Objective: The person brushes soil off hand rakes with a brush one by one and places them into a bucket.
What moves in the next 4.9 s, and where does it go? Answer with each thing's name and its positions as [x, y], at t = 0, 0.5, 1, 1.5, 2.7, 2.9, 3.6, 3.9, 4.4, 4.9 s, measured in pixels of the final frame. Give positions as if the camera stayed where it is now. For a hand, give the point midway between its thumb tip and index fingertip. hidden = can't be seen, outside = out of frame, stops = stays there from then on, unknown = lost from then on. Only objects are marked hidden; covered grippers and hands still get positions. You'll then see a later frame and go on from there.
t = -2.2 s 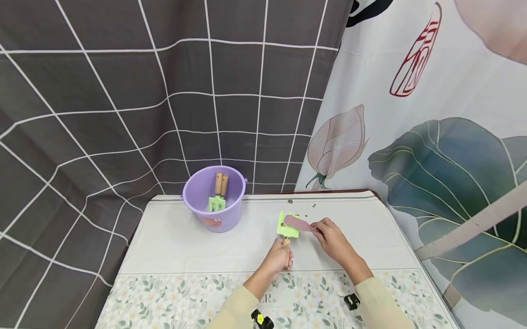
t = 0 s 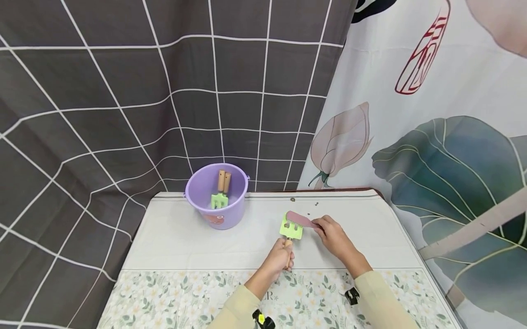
pink cleaning brush: [306, 222] [312, 214] [306, 227] [308, 223] [308, 224] [306, 229] [312, 215] [315, 211] [305, 228] [308, 222]
right hand: [317, 226] [322, 219] [318, 232] [319, 227] [319, 229] [318, 234] [323, 220] [326, 216] [318, 232] [318, 227]

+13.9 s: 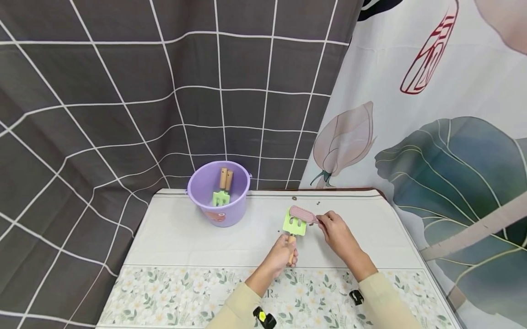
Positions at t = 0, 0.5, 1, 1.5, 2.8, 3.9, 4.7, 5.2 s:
pink cleaning brush: [310, 218] [301, 225] [305, 221] [306, 217] [319, 211] [325, 221] [326, 224] [317, 229]
right hand: [321, 222] [313, 230] [317, 225] [318, 223] [330, 217] [337, 229] [338, 231] [330, 235]

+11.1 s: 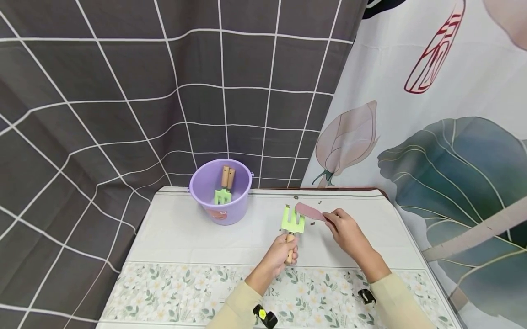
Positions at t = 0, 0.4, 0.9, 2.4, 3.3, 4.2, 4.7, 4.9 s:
pink cleaning brush: [316, 215] [307, 224] [304, 221] [301, 217] [310, 205] [308, 213] [314, 207] [318, 211]
right hand: [329, 220] [319, 229] [316, 225] [313, 221] [320, 210] [319, 218] [326, 213] [329, 217]

